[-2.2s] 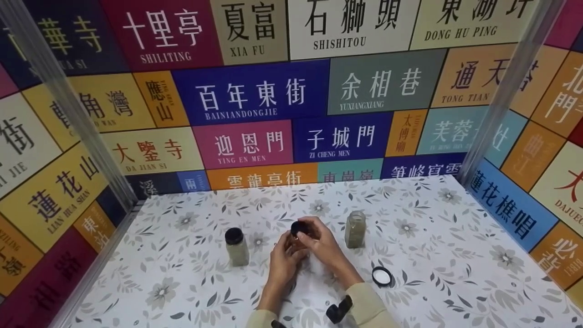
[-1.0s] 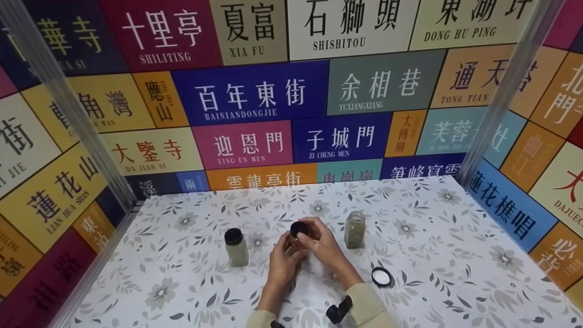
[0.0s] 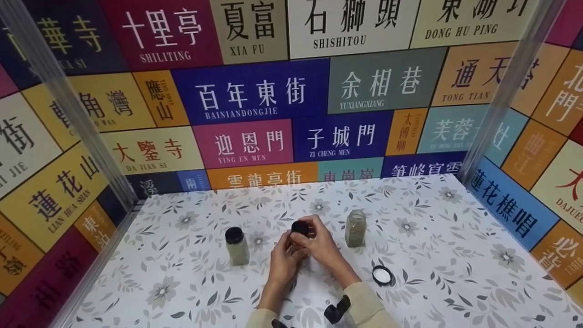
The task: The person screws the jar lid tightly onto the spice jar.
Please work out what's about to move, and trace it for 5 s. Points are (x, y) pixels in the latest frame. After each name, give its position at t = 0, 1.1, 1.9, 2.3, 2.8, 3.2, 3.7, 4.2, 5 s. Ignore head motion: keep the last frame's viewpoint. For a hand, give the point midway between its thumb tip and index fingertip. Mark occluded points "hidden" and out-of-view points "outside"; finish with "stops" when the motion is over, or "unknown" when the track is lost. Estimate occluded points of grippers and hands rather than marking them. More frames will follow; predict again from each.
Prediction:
left hand: (308, 234) (307, 235) (304, 233) (305, 226) (324, 224) (341, 225) (352, 225) (357, 223) (364, 220)
right hand: (301, 222) (300, 221) (306, 216) (327, 214) (356, 211) (371, 216) (384, 228) (378, 251) (377, 274)

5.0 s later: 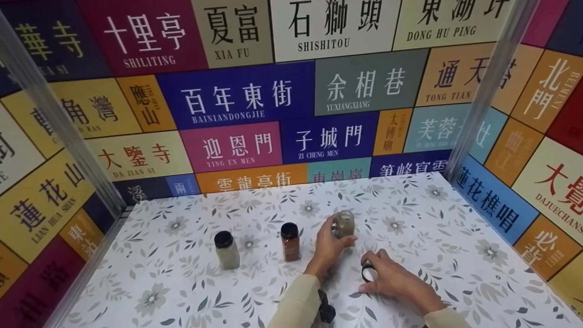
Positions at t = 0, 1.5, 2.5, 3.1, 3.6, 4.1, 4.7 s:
black jar lid with white liner: (369, 272) (361, 220) (346, 211) stops
right hand: (365, 273) (355, 216) (350, 205) (348, 211) (347, 211) (346, 212) (352, 210)

